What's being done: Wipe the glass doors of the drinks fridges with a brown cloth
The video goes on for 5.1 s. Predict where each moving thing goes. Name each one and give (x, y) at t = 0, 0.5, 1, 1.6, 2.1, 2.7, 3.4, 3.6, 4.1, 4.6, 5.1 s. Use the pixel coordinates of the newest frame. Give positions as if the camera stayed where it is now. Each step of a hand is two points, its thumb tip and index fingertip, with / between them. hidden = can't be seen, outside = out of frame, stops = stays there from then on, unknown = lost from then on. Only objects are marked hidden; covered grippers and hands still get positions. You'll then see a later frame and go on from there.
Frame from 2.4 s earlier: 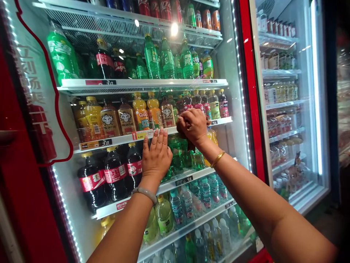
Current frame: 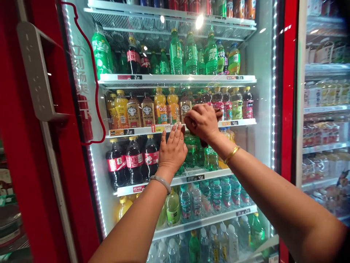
brown cloth: (200, 123) (200, 128) (204, 132) (204, 128) (201, 135) (214, 143) (196, 138) (206, 139) (204, 139) (206, 143) (208, 145)
right hand: (189, 118)/(189, 118) (190, 124)/(190, 123) (193, 126)/(194, 125) (194, 123)/(194, 123) (190, 130)/(190, 130) (204, 135)/(203, 133) (186, 132)/(186, 132) (198, 128)/(197, 126) (194, 127)/(194, 126) (196, 131)/(196, 130) (197, 133)/(197, 131)

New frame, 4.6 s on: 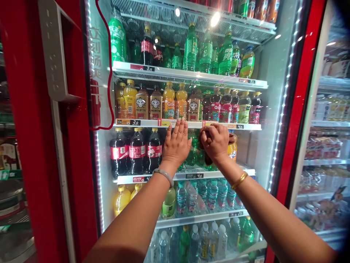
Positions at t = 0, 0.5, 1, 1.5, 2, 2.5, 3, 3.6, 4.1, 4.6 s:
brown cloth: (211, 142) (213, 144) (216, 147) (220, 140) (220, 141) (219, 139) (218, 140) (230, 144) (225, 143) (218, 145)
right hand: (203, 130)/(202, 128) (203, 132)/(203, 130) (208, 133)/(208, 131) (214, 127)/(214, 125) (214, 128)/(214, 126) (211, 128)/(210, 126) (209, 135)/(214, 127) (221, 141)/(230, 131) (216, 140)/(225, 129) (209, 143)/(217, 133)

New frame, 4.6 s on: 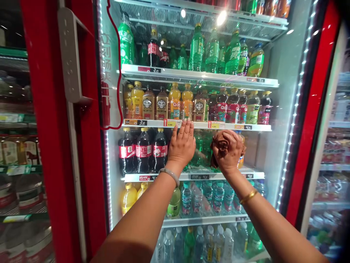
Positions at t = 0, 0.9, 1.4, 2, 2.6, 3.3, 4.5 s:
brown cloth: (224, 146) (153, 138) (146, 149) (133, 131) (135, 136) hidden (138, 114)
left hand: (192, 140)/(193, 122) (176, 154)/(167, 128) (150, 148)/(154, 134) (148, 138)/(152, 125) (146, 145)/(154, 138) unknown

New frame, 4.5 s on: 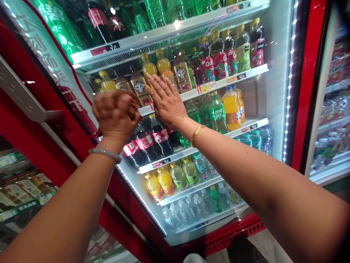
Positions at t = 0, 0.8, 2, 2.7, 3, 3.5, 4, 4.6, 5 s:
brown cloth: (118, 108) (137, 126) (146, 126) (160, 101) (173, 112) (173, 109) (187, 109) (198, 105) (199, 100)
left hand: (139, 113)/(130, 102) (154, 129)/(147, 118) (161, 127)/(159, 118) (178, 104)/(172, 92) (186, 116)/(189, 109) (188, 112)/(189, 105) (198, 112)/(200, 104) (210, 104)/(213, 94) (213, 102)/(216, 91)
right hand: (156, 101)/(145, 86) (157, 108)/(147, 93) (184, 109)/(170, 100) (189, 96)/(182, 80) (191, 93)/(186, 77) (191, 93)/(185, 78) (204, 95)/(197, 79) (211, 87)/(208, 70) (212, 87)/(208, 72)

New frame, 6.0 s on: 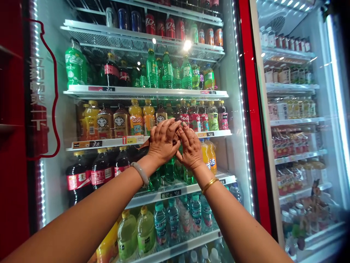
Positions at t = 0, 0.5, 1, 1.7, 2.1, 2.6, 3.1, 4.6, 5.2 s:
brown cloth: (166, 137) (183, 138) (173, 134) (183, 137) (181, 126) (184, 121) (182, 121) (198, 121) (187, 135)
left hand: (178, 140)/(180, 125) (184, 146)/(192, 128) (157, 137)/(161, 114) (168, 138)/(166, 121) (170, 139)/(166, 122) (169, 139)/(166, 122) (169, 140)/(167, 123) (169, 142)/(167, 126) (171, 152)/(168, 135)
right hand: (176, 147)/(182, 128) (191, 147)/(191, 130) (164, 136)/(166, 127) (176, 139)/(173, 135) (174, 129)/(172, 124) (177, 123)/(176, 119) (174, 121)/(175, 117) (189, 122)/(190, 114) (182, 140)/(179, 131)

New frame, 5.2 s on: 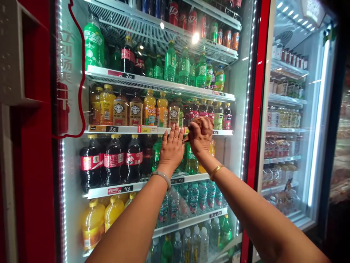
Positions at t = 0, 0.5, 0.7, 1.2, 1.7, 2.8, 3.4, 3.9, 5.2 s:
brown cloth: (199, 131) (202, 133) (196, 151) (192, 149) (190, 148) (171, 196) (176, 219) (166, 224) (181, 215)
left hand: (183, 144)/(182, 128) (181, 148)/(182, 133) (181, 148)/(182, 134) (180, 156)/(180, 141) (178, 165)/(178, 149) (158, 217)/(160, 198) (160, 226)/(158, 210) (156, 231)/(152, 215) (163, 223)/(164, 210)
right hand: (193, 134)/(191, 126) (195, 136)/(194, 129) (191, 157)/(185, 153) (187, 158)/(181, 152) (183, 157)/(179, 150) (172, 208)/(161, 205) (176, 228)/(169, 222) (166, 228)/(160, 223) (178, 222)/(178, 216)

